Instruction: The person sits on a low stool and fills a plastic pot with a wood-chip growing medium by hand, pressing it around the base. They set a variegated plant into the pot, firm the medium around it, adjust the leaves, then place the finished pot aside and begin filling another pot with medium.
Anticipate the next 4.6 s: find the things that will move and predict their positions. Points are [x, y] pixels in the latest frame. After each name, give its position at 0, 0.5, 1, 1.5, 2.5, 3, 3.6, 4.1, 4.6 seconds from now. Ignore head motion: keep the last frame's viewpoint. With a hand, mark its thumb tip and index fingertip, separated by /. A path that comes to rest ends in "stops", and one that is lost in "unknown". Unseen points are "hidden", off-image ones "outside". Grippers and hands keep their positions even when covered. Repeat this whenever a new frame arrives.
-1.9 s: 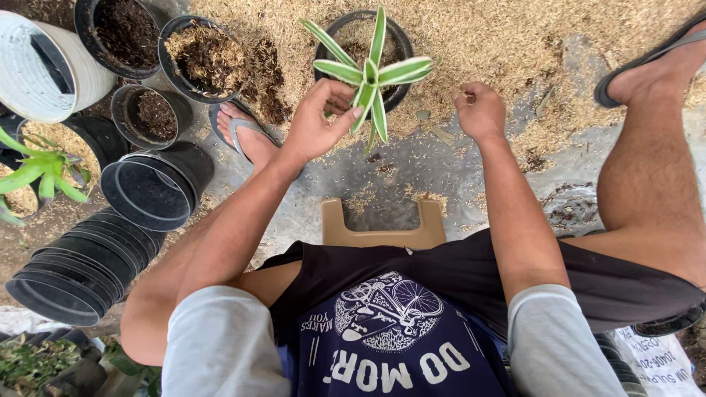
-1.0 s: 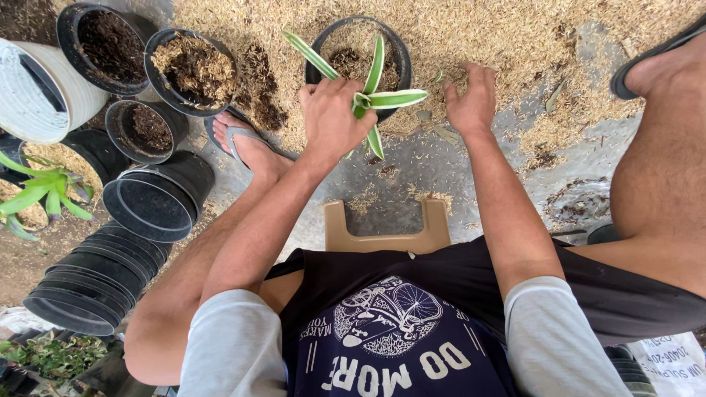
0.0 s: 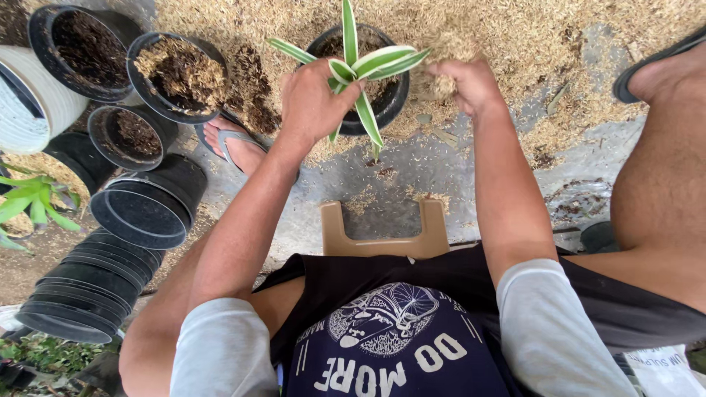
variegated green and white plant: [352, 75] [356, 73] [357, 86] [358, 97] [362, 96] [367, 92] [362, 100] [366, 79] [368, 63]
left hand: [359, 84]/[353, 81] [361, 81]/[355, 80] [363, 97]/[357, 89] [362, 108]/[359, 89] [365, 106]/[364, 88] [371, 103]/[368, 84] [365, 108]/[358, 87] [376, 91]/[362, 90] [380, 72]/[367, 64]
right hand: [433, 66]/[477, 50] [416, 96]/[409, 83] [467, 54]/[481, 43] outside [400, 88]/[394, 31] [403, 53]/[378, 17] outside [450, 81]/[496, 58] [409, 112]/[404, 99]

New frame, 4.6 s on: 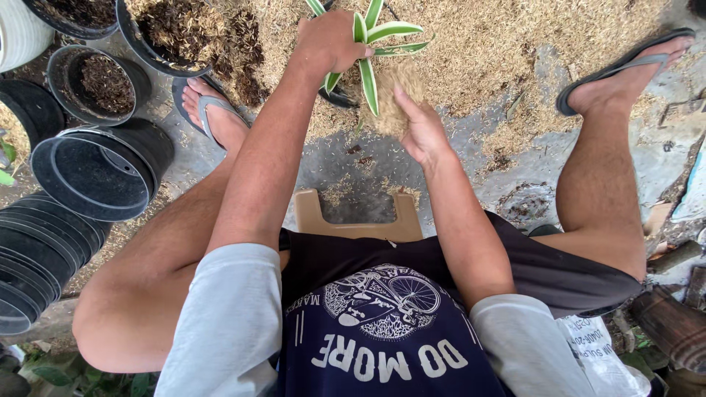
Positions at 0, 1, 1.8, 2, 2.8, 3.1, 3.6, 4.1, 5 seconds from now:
variegated green and white plant: [363, 42] [362, 52] [351, 72] [351, 71] [351, 77] [355, 82] [356, 77] [358, 71] [358, 71]
left hand: [373, 53]/[360, 46] [371, 65]/[354, 58] [349, 88]/[306, 22] [362, 93]/[331, 32] [362, 89]/[360, 77] [359, 88]/[358, 79] [359, 84]/[357, 72] [341, 74]/[287, 21] [390, 101]/[368, 2]
right hand: [398, 88]/[390, 84] [406, 59]/[393, 73] [349, 126]/[345, 114] [421, 90]/[435, 96] [428, 26]/[429, 27] [392, 38]/outside [372, 38]/[358, 2] [404, 54]/[404, 59] [421, 12]/[455, 30]

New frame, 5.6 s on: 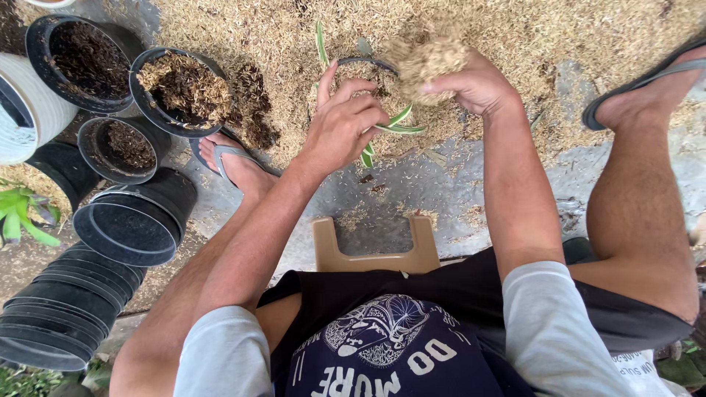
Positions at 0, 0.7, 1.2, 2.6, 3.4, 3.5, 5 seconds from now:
variegated green and white plant: [368, 125] [360, 122] [360, 122] [363, 121] [372, 123] [368, 123] [367, 109]
left hand: [385, 128]/[387, 123] [324, 119]/[278, 85] [290, 130]/[281, 115] [332, 106]/[328, 93] [337, 112]/[327, 79] [350, 116]/[344, 84] [371, 116]/[366, 107]
right hand: [423, 86]/[424, 53] [393, 65]/[399, 65] [416, 103]/[423, 85] [372, 110]/[377, 91] [385, 111]/[393, 81] [382, 123]/[386, 109] [404, 137]/[400, 105]

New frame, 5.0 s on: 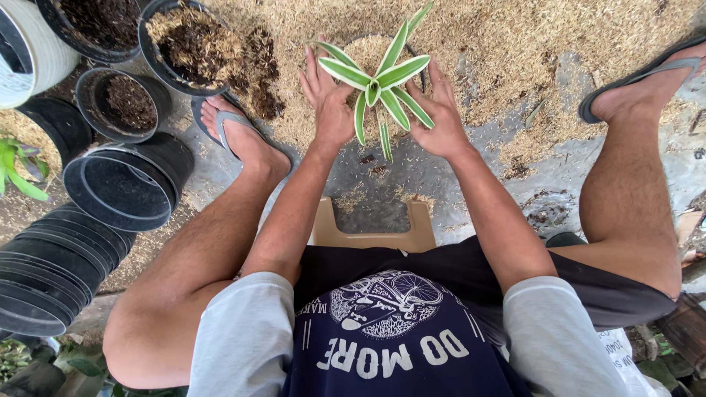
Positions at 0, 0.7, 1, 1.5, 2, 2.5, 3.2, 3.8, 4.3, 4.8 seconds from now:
left hand: [378, 91]/[373, 82] [380, 95]/[371, 87] [381, 97]/[375, 87] [379, 105]/[365, 59] [373, 147]/[364, 67] [374, 134]/[345, 63] [330, 91]/[323, 72] [349, 82]/[351, 47] [363, 107]/[370, 80] [372, 95]/[374, 87]
right hand: [408, 116]/[406, 83] [435, 78]/[429, 63] [404, 60]/[398, 56] [395, 58]/[396, 28] [411, 127]/[434, 60] [424, 85]/[435, 51] [412, 94]/[408, 84] [380, 87]/[377, 70] [389, 91]/[390, 71] [376, 97]/[378, 83]

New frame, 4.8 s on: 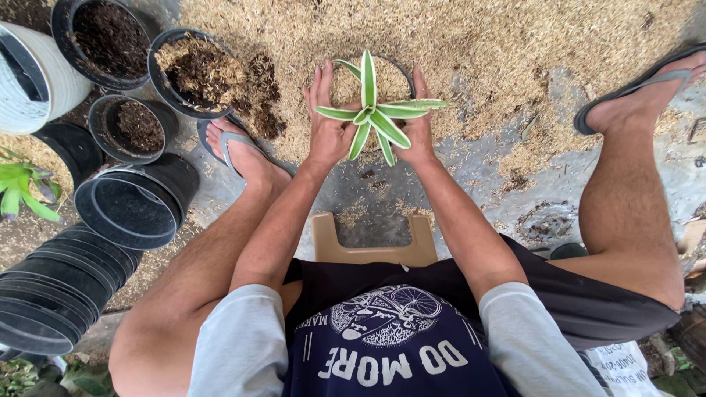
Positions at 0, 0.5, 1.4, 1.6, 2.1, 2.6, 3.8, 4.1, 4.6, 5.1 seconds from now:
black plastic pot: [368, 101] [365, 103] [364, 105] [365, 104] [367, 102] [366, 104] [368, 104] [370, 103] [421, 76] [443, 112]
variegated green and white plant: [370, 110] [369, 112] [367, 113] [368, 111] [367, 112] [369, 115] [369, 115] [369, 119] [416, 67] [442, 98]
left hand: [369, 113]/[371, 105] [368, 114]/[368, 110] [365, 113]/[364, 111] [367, 112]/[365, 109] [367, 114]/[364, 109] [368, 115]/[365, 107] [346, 103]/[358, 71] [333, 83]/[319, 59] [346, 100]/[362, 76] [362, 135]/[369, 84]
right hand: [374, 115]/[376, 102] [443, 97]/[457, 80] [410, 110]/[421, 83] [404, 116]/[410, 80] [395, 107]/[387, 98] [460, 86]/[466, 66] [406, 78]/[405, 72] [409, 88]/[409, 95] [583, 53]/[540, 42] [527, 152]/[562, 88]

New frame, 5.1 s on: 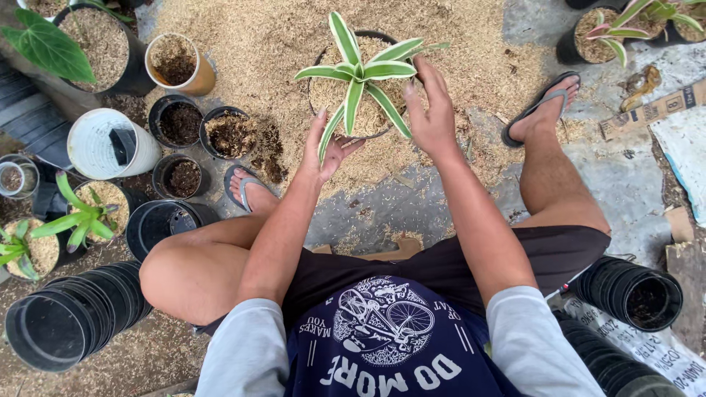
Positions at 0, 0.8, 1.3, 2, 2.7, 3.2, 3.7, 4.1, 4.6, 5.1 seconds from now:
black plastic pot: [363, 85] [387, 87] [398, 139] [363, 98] [374, 99] [374, 95] [383, 113] [385, 127] [380, 107] [356, 81]
variegated green and white plant: [359, 75] [391, 73] [402, 131] [359, 91] [372, 101] [372, 95] [389, 116] [385, 126] [369, 106] [348, 78]
left hand: [322, 112]/[333, 112] [329, 107]/[340, 107] [335, 117]/[355, 118] [336, 125]/[336, 115] [348, 140]/[324, 120] [352, 138]/[326, 120] [307, 127]/[315, 99] [308, 116]/[324, 119] [320, 125]/[346, 113] [319, 128]/[345, 119]
right hand: [410, 85]/[419, 56] [432, 99]/[421, 91] [443, 102]/[429, 105] [487, 95]/[479, 86] [399, 95]/[392, 80] [432, 93]/[409, 94] [445, 110]/[427, 107] [436, 99]/[434, 105] [446, 85]/[422, 77] [424, 84]/[416, 70]

